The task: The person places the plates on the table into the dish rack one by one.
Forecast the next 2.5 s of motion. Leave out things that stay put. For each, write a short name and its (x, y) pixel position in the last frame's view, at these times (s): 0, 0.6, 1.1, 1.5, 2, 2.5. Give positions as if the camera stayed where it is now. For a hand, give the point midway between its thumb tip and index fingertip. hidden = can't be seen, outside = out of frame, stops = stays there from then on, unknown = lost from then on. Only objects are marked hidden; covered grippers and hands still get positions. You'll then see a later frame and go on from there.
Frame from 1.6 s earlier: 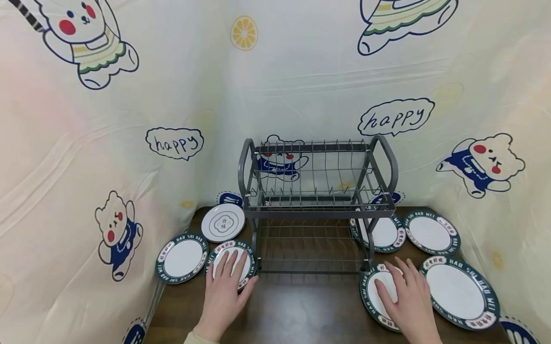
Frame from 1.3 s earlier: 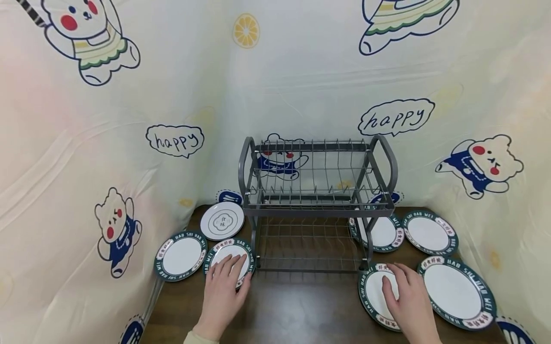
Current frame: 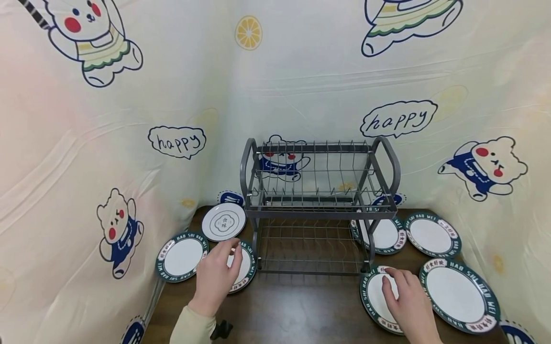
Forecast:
left hand: (230, 246) (226, 216) (229, 193) (233, 183) (235, 180) (236, 185)
right hand: (378, 276) (377, 277) (376, 279) (379, 279) (381, 280) (388, 286)

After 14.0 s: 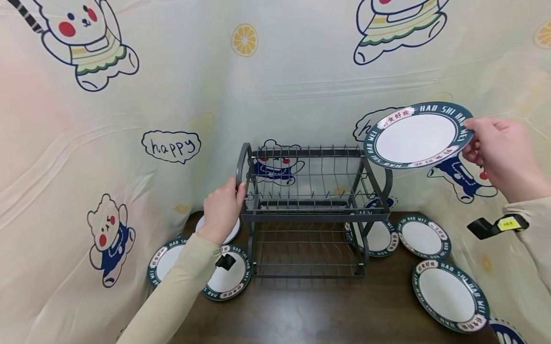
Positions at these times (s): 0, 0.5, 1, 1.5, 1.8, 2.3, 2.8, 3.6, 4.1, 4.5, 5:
white plate with green lettered rim: (418, 136) (411, 138) (396, 141) (385, 145) (383, 147) (380, 151) (379, 154) (376, 159) stops
right hand: (454, 125) (445, 125) (424, 127) (410, 130) (406, 130) (401, 133) (397, 134) (390, 137) (385, 139) stops

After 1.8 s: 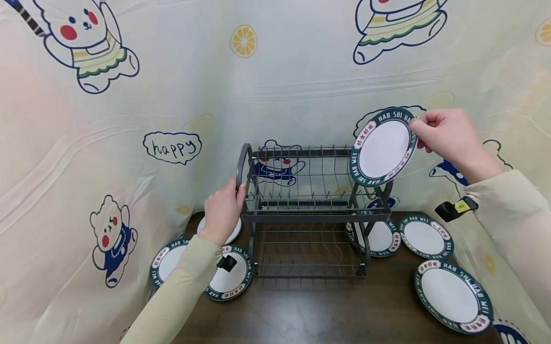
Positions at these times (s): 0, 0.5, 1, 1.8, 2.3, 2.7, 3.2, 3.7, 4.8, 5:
white plate with green lettered rim: (383, 146) (380, 150) (379, 154) (376, 159) stops
right hand: (406, 130) (401, 133) (397, 133) (390, 136) (385, 138) (385, 138) (385, 138) (386, 138) (403, 155) (406, 164)

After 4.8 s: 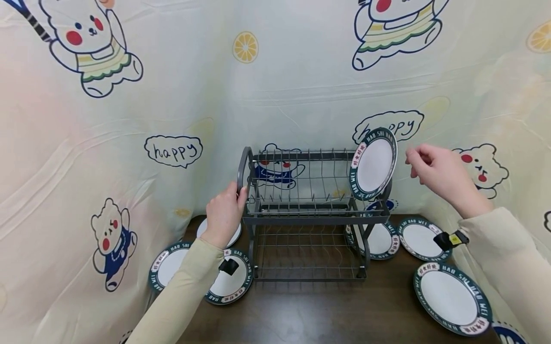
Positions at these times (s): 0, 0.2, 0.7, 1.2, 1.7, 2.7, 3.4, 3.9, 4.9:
right hand: (401, 158) (404, 167) (415, 186) (424, 201) (429, 210) (438, 225) (440, 238) (440, 246) (445, 260)

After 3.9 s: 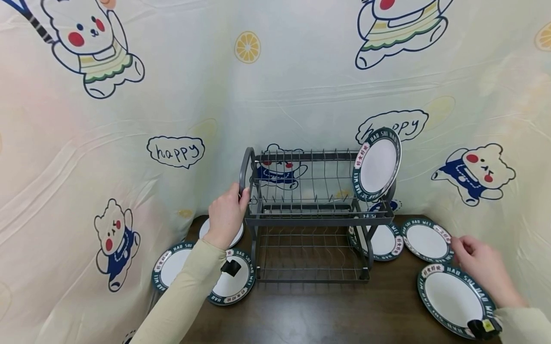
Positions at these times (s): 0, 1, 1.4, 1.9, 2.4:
right hand: (445, 247) (451, 262) (453, 267) (456, 275) (459, 285)

